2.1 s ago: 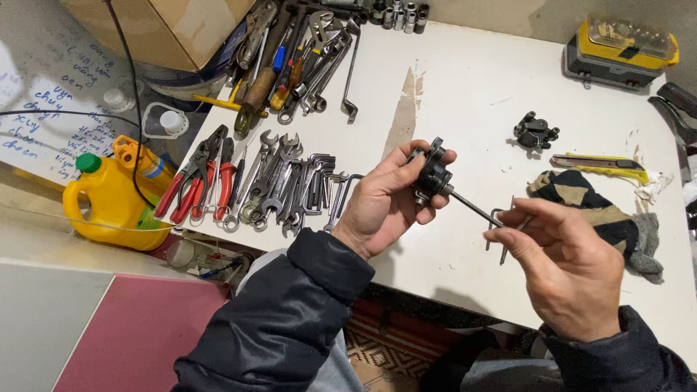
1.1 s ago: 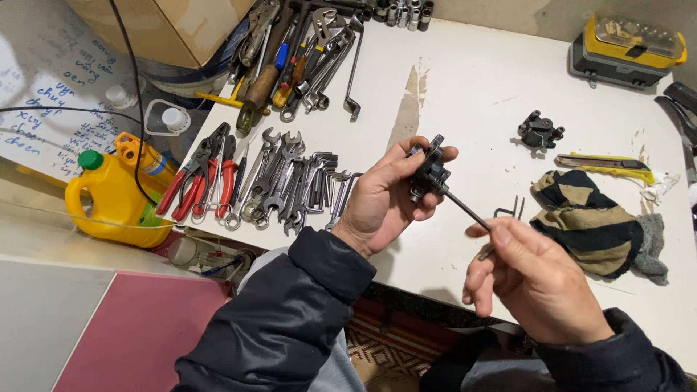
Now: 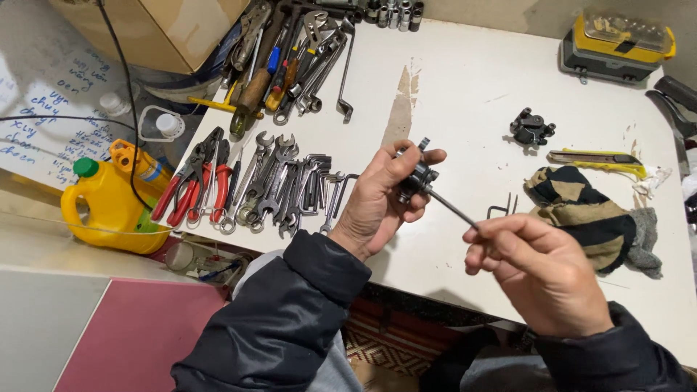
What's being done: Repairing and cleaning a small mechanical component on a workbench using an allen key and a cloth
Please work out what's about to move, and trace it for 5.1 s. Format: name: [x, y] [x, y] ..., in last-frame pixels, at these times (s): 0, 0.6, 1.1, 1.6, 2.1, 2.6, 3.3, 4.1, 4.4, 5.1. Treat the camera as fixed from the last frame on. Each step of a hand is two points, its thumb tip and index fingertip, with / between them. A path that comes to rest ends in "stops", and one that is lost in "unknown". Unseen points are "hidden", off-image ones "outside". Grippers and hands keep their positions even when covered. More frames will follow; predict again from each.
large allen key: [455, 211] [477, 204] [465, 211] [461, 213] [456, 214] [466, 213] [465, 208] [472, 210] [468, 214] [466, 218]
left hand: [413, 152]/[410, 151] [386, 128]/[421, 158] [395, 134]/[437, 169] [396, 137]/[428, 167] [412, 142]/[429, 169] [407, 143]/[423, 173] [407, 140]/[424, 172] [409, 142]/[434, 168] [408, 144]/[433, 169] [413, 144]/[428, 171]
right hand: [501, 241]/[482, 232] [488, 228]/[491, 224] [477, 236]/[480, 227] [477, 234]/[477, 226] [477, 225]/[473, 232] [490, 227]/[496, 216] [468, 249]/[479, 218] [490, 232]/[495, 220] [478, 253]/[481, 223] [489, 238]/[497, 226]

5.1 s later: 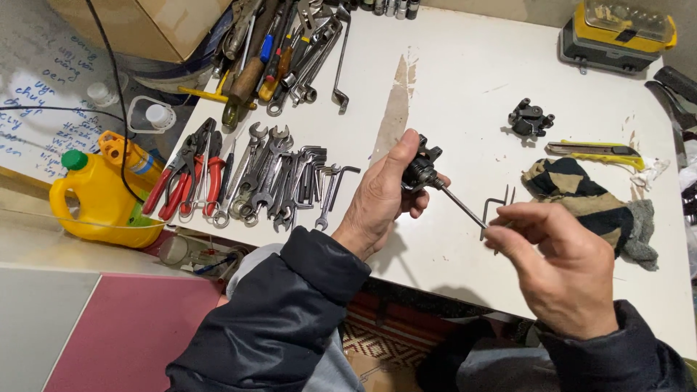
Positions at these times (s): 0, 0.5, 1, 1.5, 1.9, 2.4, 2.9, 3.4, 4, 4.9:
black brake caliper: [420, 168] [420, 168] [422, 170] [422, 169] [420, 169] [425, 173] [427, 176] [424, 181] [423, 186] [424, 191]
left hand: [411, 132]/[426, 160] [408, 131]/[428, 161] [415, 133]/[432, 165] [413, 132]/[433, 165] [413, 132]/[425, 166] [420, 136]/[435, 167] [414, 141]/[438, 168] [415, 146]/[434, 172] [422, 156]/[430, 168] [427, 160]/[430, 171]
right hand: [488, 229]/[496, 216] [470, 247]/[474, 209] [515, 210]/[495, 208] [488, 224]/[498, 210] [474, 238]/[473, 205] [513, 218]/[496, 213] [466, 252]/[463, 227] [484, 241]/[482, 231] [473, 236]/[474, 222] [478, 232]/[477, 225]

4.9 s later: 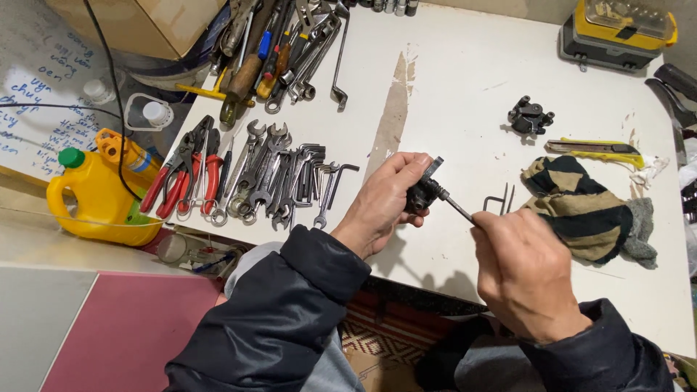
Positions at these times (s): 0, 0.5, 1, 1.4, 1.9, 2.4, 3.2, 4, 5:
black brake caliper: [424, 188] [429, 186] [436, 177] [431, 174] [438, 182] [433, 178] [437, 184] [420, 184] [429, 187]
large allen key: [461, 211] [465, 208] [492, 196] [489, 194] [502, 210] [492, 199] [499, 216] [481, 207] [470, 215]
left hand: [427, 158]/[430, 169] [429, 154]/[441, 159] [427, 157]/[445, 146] [422, 154]/[437, 144] [431, 162]/[448, 152] [425, 158]/[441, 147] [429, 164]/[446, 154] [419, 144]/[437, 164] [441, 159]/[433, 171]
right hand: [477, 230]/[476, 223] [484, 226]/[468, 224] [522, 212]/[508, 205] [521, 219]/[520, 207] [547, 201]/[528, 200] [524, 212]/[497, 232] [552, 203]/[510, 219] [511, 214]/[498, 221] [489, 230]/[484, 222]

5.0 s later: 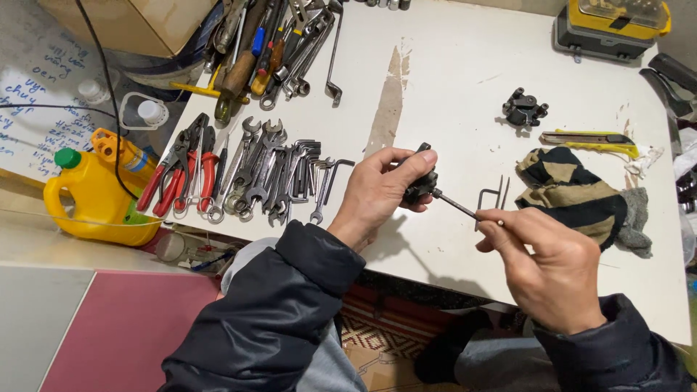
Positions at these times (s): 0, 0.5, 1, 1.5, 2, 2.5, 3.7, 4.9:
black brake caliper: [420, 182] [418, 177] [416, 176] [420, 176] [417, 175] [422, 174] [406, 177] [425, 193]
large allen key: [462, 209] [465, 208] [468, 201] [475, 196] [465, 200] [480, 211] [443, 218] [438, 243]
left hand: [432, 154]/[425, 166] [424, 149]/[422, 156] [415, 151]/[415, 165] [414, 172]/[413, 160] [412, 168]/[410, 161] [419, 173]/[414, 159] [393, 145]/[409, 160] [416, 150]/[436, 168]
right hand: [481, 224]/[476, 216] [488, 226]/[494, 211] [487, 224]/[485, 205] [494, 218]/[497, 207] [474, 238]/[486, 212] [519, 204]/[494, 212] [466, 228]/[463, 235] [455, 197]/[453, 183]

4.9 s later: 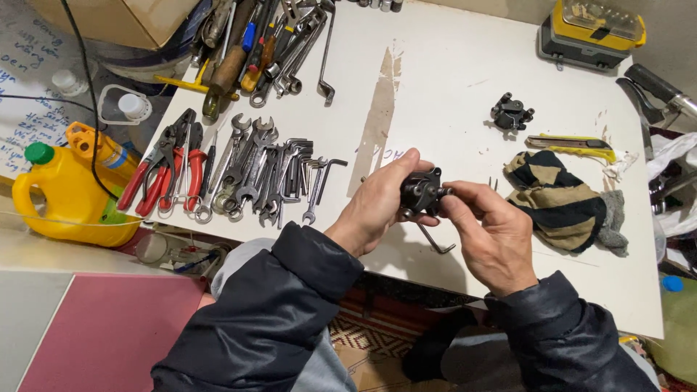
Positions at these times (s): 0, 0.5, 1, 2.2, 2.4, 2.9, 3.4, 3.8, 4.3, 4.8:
black brake caliper: [421, 194] [442, 187] [452, 191] [466, 195] [460, 196] [461, 203] [468, 206] [471, 205] [464, 193] [445, 187]
left hand: [414, 152]/[431, 170] [432, 172]/[440, 153] [445, 185]/[446, 152] [451, 194]/[460, 156] [452, 200]/[461, 159] [467, 233]/[467, 167] [475, 245]/[468, 161] [473, 244]/[466, 167] [469, 219]/[456, 159] [453, 180]/[450, 180]
right hand: [451, 198]/[448, 184] [477, 190]/[468, 169] [439, 229]/[465, 172] [453, 224]/[477, 182] [442, 231]/[469, 180] [444, 240]/[464, 177] [454, 236]/[461, 180] [468, 228]/[443, 184] [467, 217]/[446, 192] [465, 191]/[448, 185]

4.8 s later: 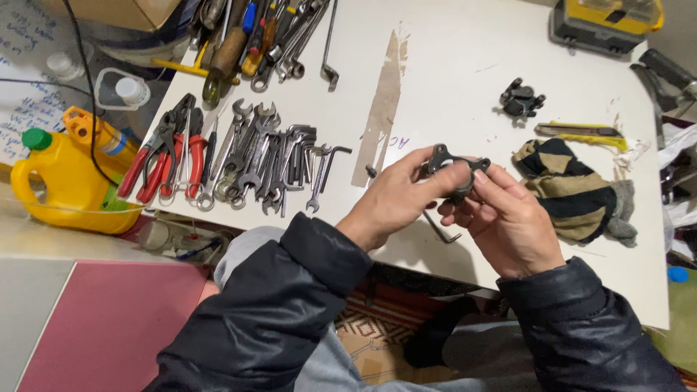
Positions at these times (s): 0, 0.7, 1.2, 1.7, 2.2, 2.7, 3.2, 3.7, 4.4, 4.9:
black brake caliper: [454, 174] [361, 118] [340, 113] [361, 112] [370, 117] [360, 115] [380, 129] [388, 144] [378, 134] [394, 147]
small black bolt: [370, 171] [370, 171] [371, 169] [384, 164] [398, 157] [421, 160] [435, 156] [450, 149] [442, 153] [440, 155]
left hand: [464, 166]/[460, 167] [355, 99]/[362, 114] [321, 86]/[344, 101] [343, 78]/[369, 103] [355, 86]/[386, 100] [349, 86]/[372, 106] [375, 93]/[394, 117] [386, 111]/[413, 122] [368, 95]/[401, 114] [381, 90]/[415, 132]
right hand: [475, 178]/[457, 172] [421, 169]/[420, 159] [370, 177]/[370, 159] [373, 175]/[380, 167] [396, 175]/[394, 163] [421, 158]/[423, 152] [436, 154]/[438, 142] [449, 151]/[456, 137] [444, 155]/[451, 142] [442, 155]/[450, 144]

